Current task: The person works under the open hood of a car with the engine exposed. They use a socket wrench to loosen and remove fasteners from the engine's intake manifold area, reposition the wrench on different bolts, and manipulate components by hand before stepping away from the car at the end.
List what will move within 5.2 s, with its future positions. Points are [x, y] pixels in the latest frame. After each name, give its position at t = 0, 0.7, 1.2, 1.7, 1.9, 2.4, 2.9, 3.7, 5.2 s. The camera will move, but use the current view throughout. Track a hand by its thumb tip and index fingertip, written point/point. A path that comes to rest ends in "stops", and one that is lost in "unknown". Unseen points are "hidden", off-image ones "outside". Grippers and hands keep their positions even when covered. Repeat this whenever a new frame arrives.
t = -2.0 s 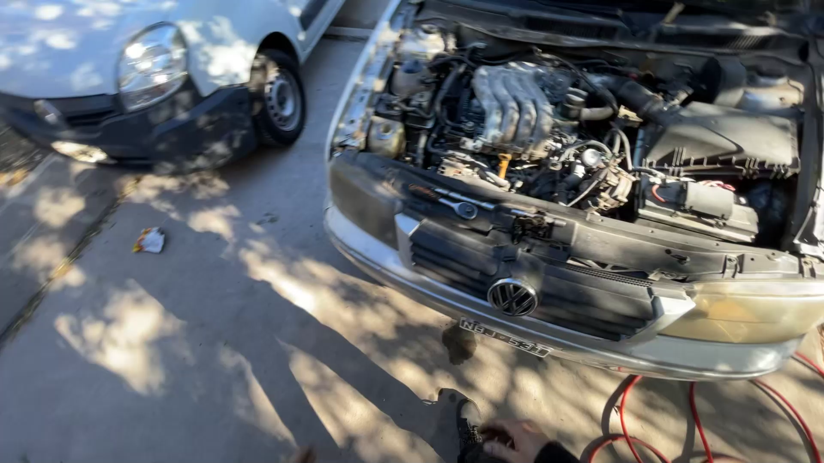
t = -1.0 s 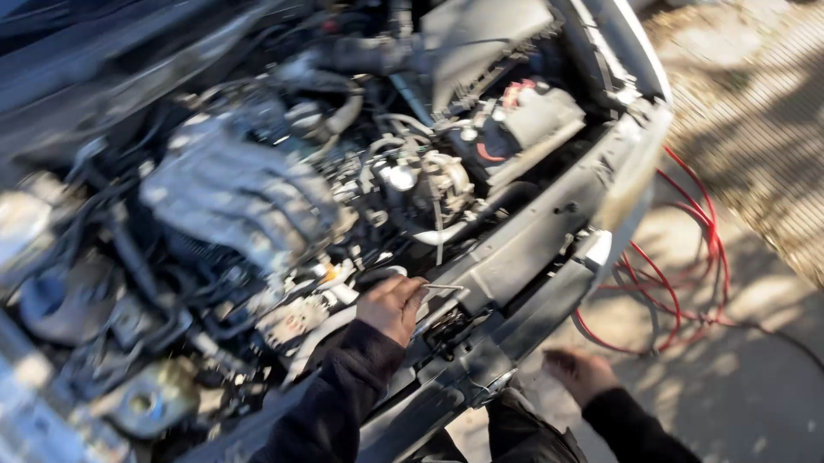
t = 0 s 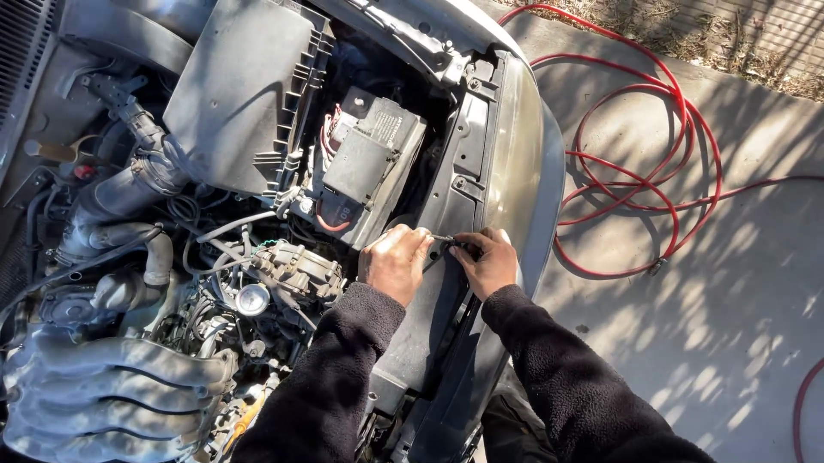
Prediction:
thin L-shaped hex key: [442, 238] hidden hidden [322, 345] outside hidden hidden hidden hidden
left hand: [431, 238]/[428, 238] [444, 253]/[446, 256] [439, 258]/[441, 256] [342, 333]/[347, 328] outside outside/[101, 459] outside [132, 446]/[142, 444] [147, 426]/[173, 440]
right hand: [452, 251]/[457, 241] [461, 253]/[458, 243] [455, 253]/[453, 242] [458, 245]/[464, 228] [468, 239]/[476, 217] [362, 298]/[352, 284] [305, 347]/[292, 327] [172, 433]/[183, 398] [170, 428]/[202, 390]

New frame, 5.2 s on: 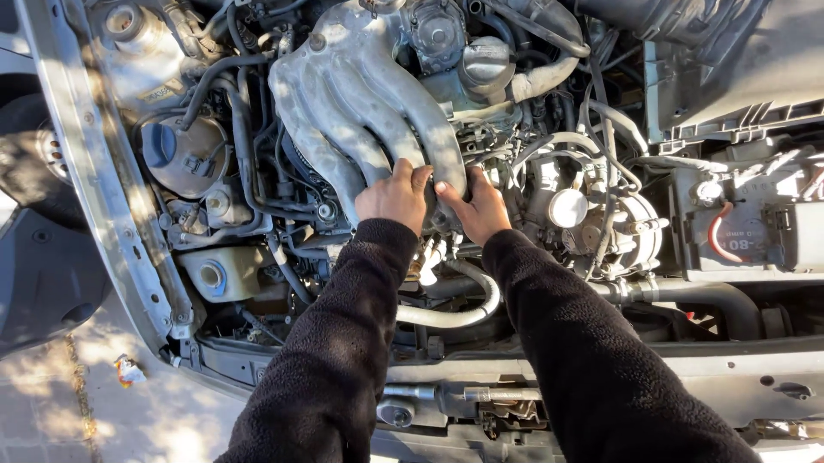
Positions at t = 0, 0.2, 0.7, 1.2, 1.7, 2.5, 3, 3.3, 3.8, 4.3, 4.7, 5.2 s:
thin L-shaped hex key: hidden hidden [424, 185] [431, 183] [428, 162] [428, 162] [428, 162] [428, 162] [417, 157] [406, 152] [403, 158] [402, 158]
chrome socket extension bar: [409, 391] [409, 391] [409, 391] [409, 391] [375, 399] [428, 421] [522, 461] [502, 446] [365, 361] [334, 179] [331, 174] [333, 184]
left hand: [430, 165]/[408, 187] [430, 164]/[409, 184] [433, 201]/[408, 191] [434, 397]/[429, 392] [454, 407]/[451, 394] outside outside [473, 454]/[488, 447] [379, 357]/[382, 334] [339, 164]/[350, 174] [342, 157]/[355, 167] [328, 175]/[350, 172]
right hand: [433, 186]/[455, 183] [434, 185]/[456, 180] [434, 186]/[427, 174] [453, 186]/[441, 174] [451, 207]/[449, 170] [417, 379]/[417, 387] [565, 383]/[553, 377] [684, 408]/[685, 398] [605, 377]/[592, 369] [419, 178]/[427, 150] [411, 165]/[407, 154] [411, 174]/[404, 153]

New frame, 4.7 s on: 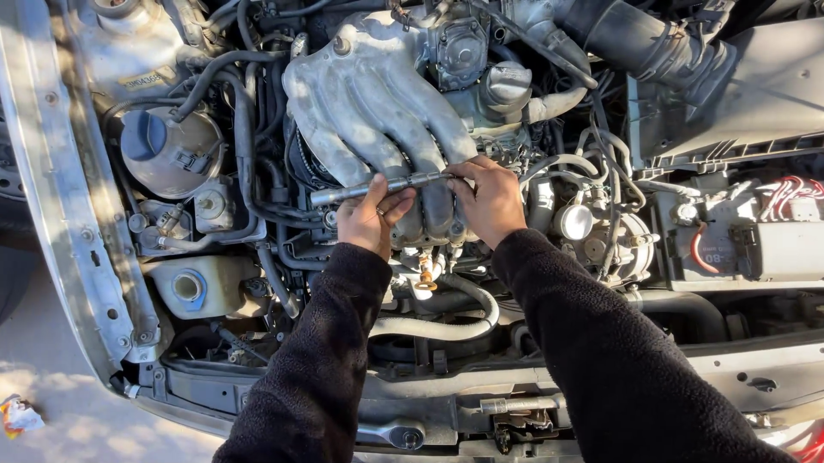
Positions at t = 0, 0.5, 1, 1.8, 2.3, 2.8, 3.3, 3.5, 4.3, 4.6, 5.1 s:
chrome socket extension bar: [377, 189] [388, 200] [394, 201] [468, 222] [563, 99] [389, 143] [389, 152] [410, 192] [425, 173] [426, 157] [442, 155]
left hand: [382, 173]/[390, 183] [370, 190]/[389, 188] [366, 206]/[371, 210] [493, 283]/[496, 255] [556, 119]/[540, 119] [377, 116]/[351, 126] [351, 133]/[344, 141] [384, 204]/[373, 206] [442, 182]/[438, 168] [469, 171]/[467, 154] [451, 155]/[435, 165]
right hand: [449, 183]/[446, 173] [448, 192]/[443, 171] [451, 190]/[442, 171] [468, 186]/[457, 169] [453, 178]/[456, 173] [448, 177]/[452, 170] [451, 174]/[453, 168] [454, 173]/[456, 168] [459, 168]/[461, 164] stops

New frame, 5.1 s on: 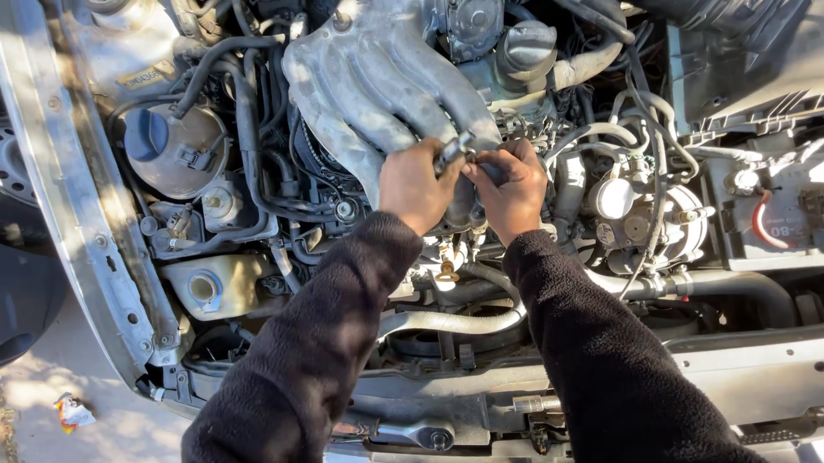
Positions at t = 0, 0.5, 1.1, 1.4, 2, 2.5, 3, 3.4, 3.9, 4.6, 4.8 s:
chrome socket extension bar: [448, 154] [486, 162] [461, 130] [456, 146] [458, 143] [469, 112] [466, 147] [471, 155] [475, 144] [482, 149] [483, 149]
left hand: [457, 154]/[441, 165] [490, 179]/[469, 170] [477, 137]/[455, 138] [472, 151]/[446, 156] [457, 141]/[440, 144] [476, 132]/[451, 142] [486, 161]/[454, 170] [497, 160]/[448, 179] [467, 160]/[447, 159] [466, 160]/[462, 163] [466, 161]/[464, 159]
right hand: [467, 165]/[474, 159] [478, 162]/[474, 167] [469, 172]/[472, 166] [469, 172]/[472, 164] [465, 166]/[473, 162] [472, 154]/[478, 157] [481, 158]/[482, 159] [481, 159]/[486, 166] [468, 174]/[476, 160] [500, 393]/[490, 385] [464, 414]/[457, 404]

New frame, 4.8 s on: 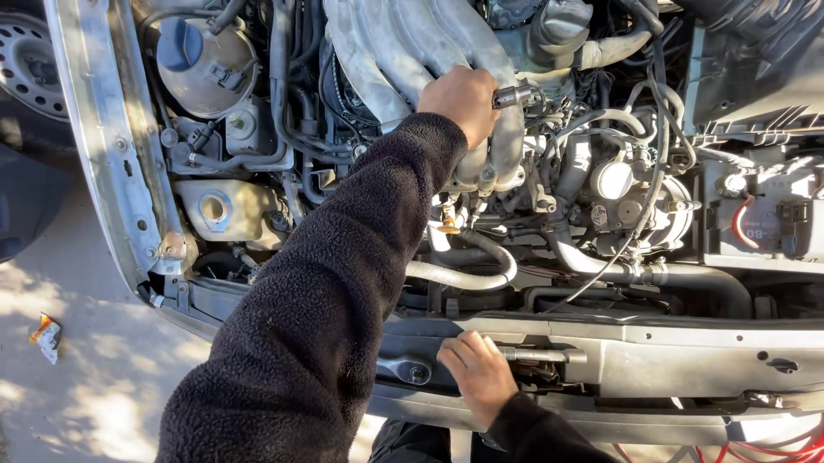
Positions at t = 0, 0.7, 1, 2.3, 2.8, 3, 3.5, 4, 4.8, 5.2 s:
chrome socket extension bar: [505, 98] [495, 83] [506, 85] [467, 47] [485, 59] [493, 71] [496, 82] [477, 82] [473, 101] [459, 152]
left hand: [485, 109]/[483, 107] [499, 111]/[487, 109] [529, 108]/[494, 112] [496, 55]/[486, 92] [511, 68]/[497, 102] [512, 80]/[494, 114] [511, 99]/[493, 124] [501, 101]/[485, 107] [501, 99]/[492, 120] [508, 111]/[507, 103]
right hand: [446, 363]/[441, 354] [486, 161]/[513, 135] [475, 169]/[508, 133] [471, 159]/[505, 134] [476, 167]/[503, 132] [474, 172]/[498, 133] [478, 180]/[490, 148] stops

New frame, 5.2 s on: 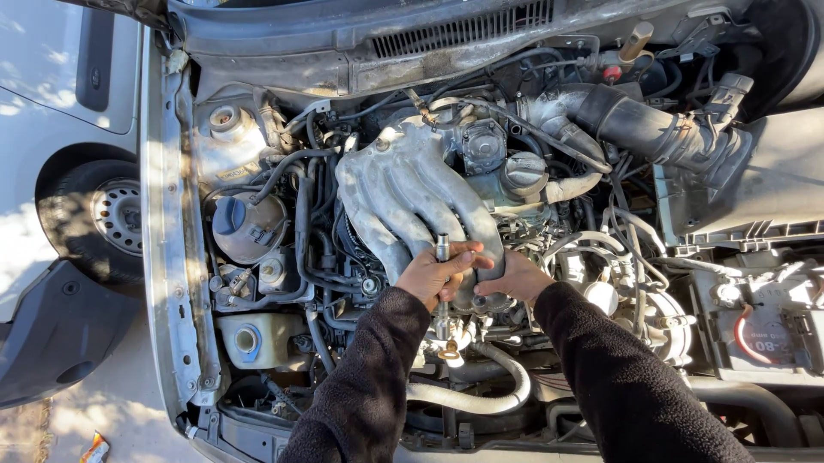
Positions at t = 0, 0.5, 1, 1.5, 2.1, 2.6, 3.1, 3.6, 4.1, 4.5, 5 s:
thin L-shaped hex key: hidden hidden hidden hidden hidden hidden hidden [445, 265] [429, 277] [434, 287] [428, 288]
chrome socket extension bar: [443, 286] [456, 232] [466, 244] [459, 233] [440, 253] [439, 250] [421, 255] [398, 271] [386, 302] [391, 313] [386, 318]
left hand: [477, 254]/[479, 246] [478, 230]/[473, 243] [475, 247]/[468, 255] [475, 236]/[463, 243] [468, 236]/[466, 248] [467, 237]/[464, 249] [452, 237]/[449, 248] [429, 254]/[427, 266] [408, 268]/[407, 280] [409, 276]/[409, 288] [401, 282]/[401, 294]
right hand: [473, 301]/[480, 274] [471, 302]/[482, 276] [474, 303]/[482, 280] [472, 300]/[478, 275] [467, 299]/[478, 274] [474, 297]/[481, 273] [460, 294]/[473, 277] [455, 287]/[475, 264] [464, 285]/[478, 254] [463, 282]/[478, 255] [476, 277]/[494, 254]

